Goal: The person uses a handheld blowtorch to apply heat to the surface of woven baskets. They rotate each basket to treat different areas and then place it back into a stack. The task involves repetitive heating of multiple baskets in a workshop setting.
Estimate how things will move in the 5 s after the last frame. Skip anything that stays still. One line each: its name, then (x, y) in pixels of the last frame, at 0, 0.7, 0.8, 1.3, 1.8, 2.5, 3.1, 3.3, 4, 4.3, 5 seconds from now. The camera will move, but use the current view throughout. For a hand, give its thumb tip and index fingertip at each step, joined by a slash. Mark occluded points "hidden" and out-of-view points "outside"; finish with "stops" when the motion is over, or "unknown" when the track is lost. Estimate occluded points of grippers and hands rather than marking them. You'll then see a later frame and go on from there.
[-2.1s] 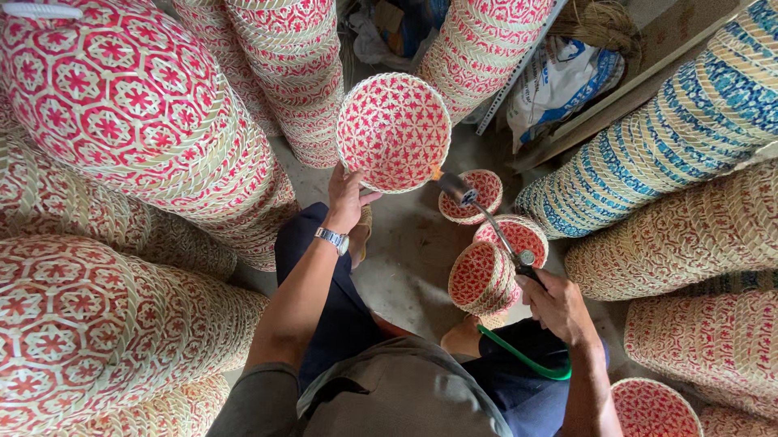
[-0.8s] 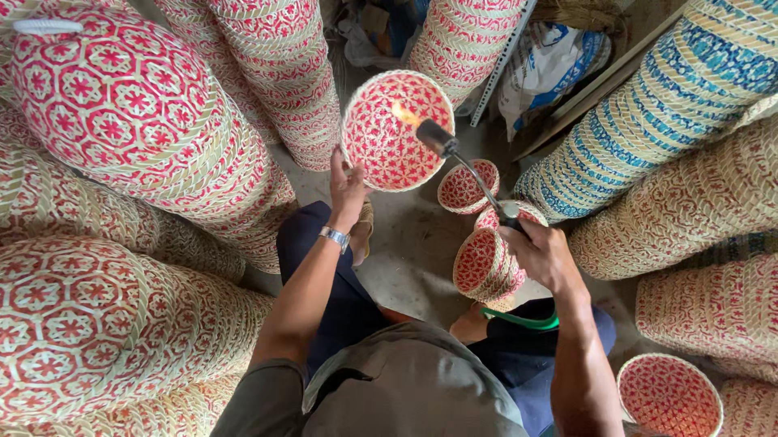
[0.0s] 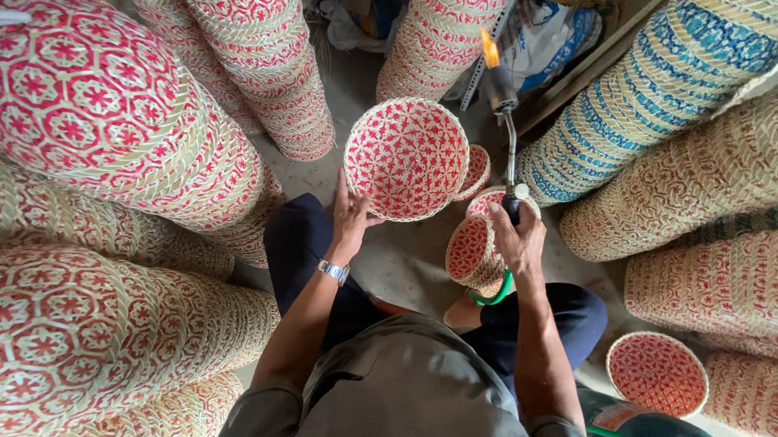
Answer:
gas blowtorch with green hose: (512, 148) (500, 137) (496, 145) (462, 223) (499, 196) (481, 219) (478, 220) (482, 215) (526, 167) (509, 171) (528, 157)
red and cream woven basket: (406, 159) (410, 163) (380, 146) (361, 136) (330, 46) outside outside outside hidden hidden hidden
red and cream woven basket: (472, 172) (472, 172) (472, 172) (472, 172) (472, 172) (472, 172) (472, 172) (472, 172) (472, 172) (471, 171) (425, 210)
left hand: (368, 195)/(339, 169) (413, 236)/(417, 218) (393, 205)/(392, 197) (321, 148)/(326, 140) (279, 70)/(278, 56) outside outside outside (445, 207)/(447, 192) (467, 212)/(466, 182) (412, 225)/(407, 217)
right hand: (492, 203)/(497, 216) (485, 188)/(485, 200) (497, 194)/(493, 213) (491, 260)/(500, 276) (505, 245)/(504, 269) (483, 259)/(485, 269) (484, 259)/(488, 271) (489, 255)/(492, 268) (528, 214)/(529, 222) (525, 213)/(523, 211) (527, 200)/(527, 214)

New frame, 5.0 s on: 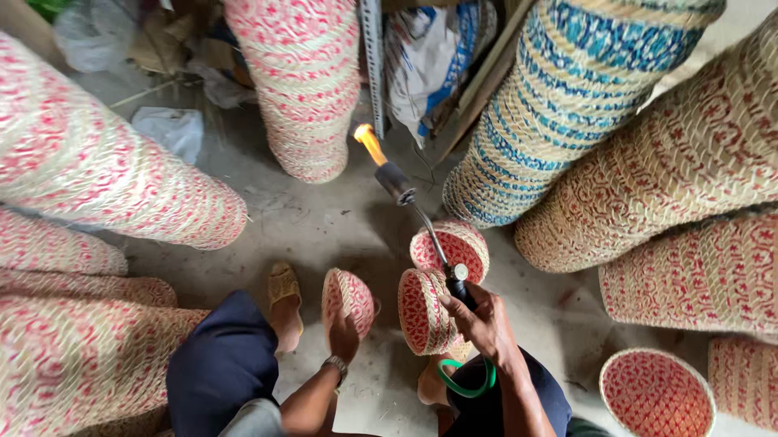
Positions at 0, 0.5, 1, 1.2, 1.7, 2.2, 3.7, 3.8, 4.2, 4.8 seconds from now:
gas blowtorch with green hose: (433, 237) (388, 309) (380, 340) (376, 349) (366, 360) (383, 343) (396, 321) (370, 334) (385, 340) (364, 351)
red and cream woven basket: (349, 306) (271, 261) (206, 265) (199, 256) (193, 238) (204, 284) (210, 276) (218, 274) (193, 279) (187, 273)
left hand: (350, 307)/(345, 296) (209, 278)/(223, 289) (96, 310)/(124, 277) (99, 311)/(126, 275) (106, 303)/(139, 261) (91, 302)/(124, 308) (126, 302)/(141, 300) (149, 300)/(167, 301) (136, 304)/(146, 304) (196, 322)/(197, 304)
right hand: (442, 298)/(450, 306) (429, 356)/(437, 371) (423, 405)/(437, 427) (419, 415)/(432, 436) (416, 427)/outside (425, 412)/(441, 431) (434, 385)/(447, 406) (417, 399)/(434, 411) (434, 409)/(453, 422) (414, 412)/(434, 422)

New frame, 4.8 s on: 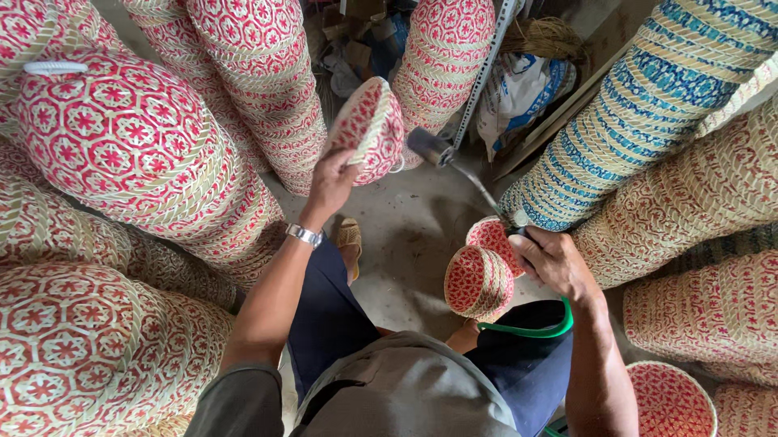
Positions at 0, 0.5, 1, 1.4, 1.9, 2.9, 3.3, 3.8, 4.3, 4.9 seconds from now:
gas blowtorch with green hose: (487, 197) (498, 180) (491, 154) (506, 156) (499, 177) (439, 238) (464, 214) (436, 200) (438, 221) (489, 210)
red and cream woven basket: (367, 131) (369, 127) (407, 157) (445, 209) (430, 222) (350, 138) (353, 144) (395, 165) (403, 168) (382, 155)
left hand: (359, 167)/(361, 157) (369, 196)/(376, 188) (413, 228)/(418, 215) (443, 218)/(430, 180) (388, 210)/(387, 213) (346, 189)/(331, 179) (354, 194)/(343, 186) (385, 213)/(374, 200) (385, 210)/(377, 199) (357, 190)/(350, 178)
right hand: (514, 241)/(522, 258) (514, 221)/(521, 230) (475, 202)/(491, 214) (493, 205)/(505, 214) (500, 225)/(505, 230) (466, 271)/(470, 259) (478, 255)/(485, 257) (452, 241)/(460, 243) (460, 249)/(467, 248) (503, 243)/(508, 265)

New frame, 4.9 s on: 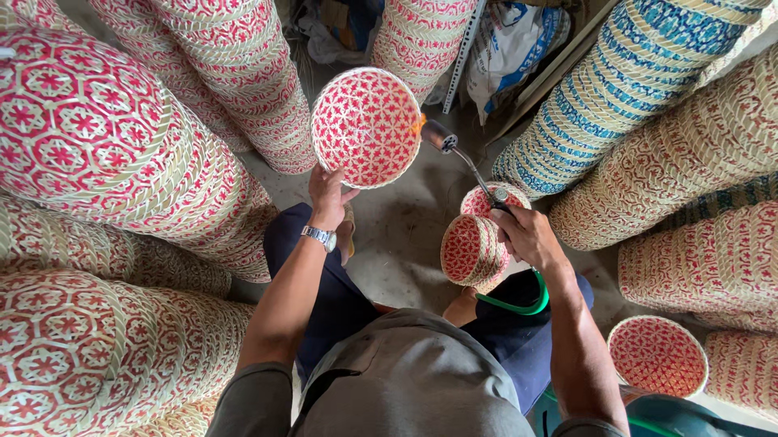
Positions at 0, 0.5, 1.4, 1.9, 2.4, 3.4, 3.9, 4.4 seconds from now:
gas blowtorch with green hose: (480, 180) (479, 185) (440, 166) (482, 179) (479, 180) (491, 164) (494, 146) (498, 177)
red and cream woven basket: (366, 127) (366, 129) (400, 141) (389, 143) (378, 139) (403, 162) (424, 184) (382, 150)
left hand: (342, 166)/(334, 155) (335, 162)/(328, 149) (372, 174)/(364, 163) (352, 160)/(351, 152) (336, 142)/(337, 135) (368, 189)/(374, 189) (410, 231)/(391, 193) (342, 158)/(348, 153)
right hand: (496, 213)/(502, 236) (497, 212)/(496, 230) (455, 204)/(461, 212) (494, 214)/(495, 232) (492, 207)/(491, 228) (492, 208)/(491, 220) (475, 190)/(483, 204) (521, 215)/(524, 236)

